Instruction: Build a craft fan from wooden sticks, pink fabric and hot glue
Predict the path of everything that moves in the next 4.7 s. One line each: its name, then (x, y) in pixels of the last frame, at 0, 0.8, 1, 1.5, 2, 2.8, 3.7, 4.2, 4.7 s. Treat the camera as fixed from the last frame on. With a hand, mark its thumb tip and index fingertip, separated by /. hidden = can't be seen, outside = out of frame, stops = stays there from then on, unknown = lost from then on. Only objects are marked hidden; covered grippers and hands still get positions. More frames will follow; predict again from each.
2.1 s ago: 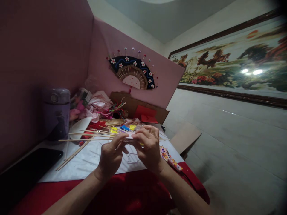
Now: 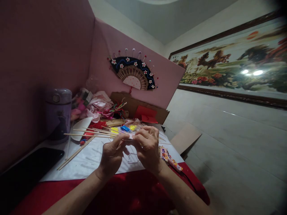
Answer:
pink fan with wooden sticks: (131, 136) (131, 136) (131, 136) (131, 136) (131, 136) (132, 125) (130, 129) (131, 131) (131, 132)
left hand: (127, 142)/(130, 137) (127, 142)/(130, 138) (127, 142)/(130, 138) (127, 142)/(131, 138) (127, 142)/(130, 138) (129, 129)/(131, 126) (120, 138)/(127, 135) (121, 140)/(127, 136) (123, 140)/(128, 137)
right hand: (132, 139)/(131, 140) (132, 139)/(131, 141) (133, 139)/(131, 141) (132, 139)/(131, 141) (133, 139)/(132, 141) (133, 127)/(132, 128) (131, 136)/(128, 134) (132, 137)/(129, 136) (132, 137)/(129, 137)

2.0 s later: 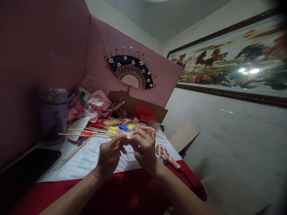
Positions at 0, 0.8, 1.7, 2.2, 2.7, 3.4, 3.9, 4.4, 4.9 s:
pink fan with wooden sticks: (129, 135) (130, 124) (127, 129) (128, 130) stops
left hand: (124, 142)/(127, 137) (126, 128)/(128, 125) (117, 138)/(124, 134) (118, 139)/(124, 135) (120, 139)/(125, 136) (122, 138)/(123, 135) (121, 138)/(123, 135) stops
right hand: (131, 138)/(129, 140) (130, 127)/(130, 128) (128, 135)/(125, 134) stops

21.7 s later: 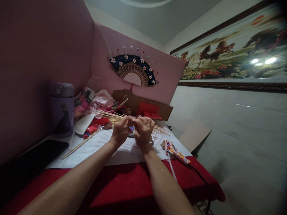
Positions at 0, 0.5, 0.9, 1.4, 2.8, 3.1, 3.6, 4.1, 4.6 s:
left hand: (131, 123)/(134, 121) (129, 124)/(134, 122) (130, 123)/(134, 123) (130, 123)/(133, 122) (130, 118)/(129, 118) (130, 121)/(131, 119) (129, 121)/(130, 120) (127, 118)/(127, 116) (127, 118)/(128, 116)
right hand: (134, 123)/(132, 120) (134, 123)/(132, 120) (133, 123)/(132, 120) (134, 123)/(132, 120) (139, 121)/(137, 120) (138, 122)/(136, 120) (137, 122)/(135, 121) (139, 121)/(137, 118) (140, 121)/(138, 120)

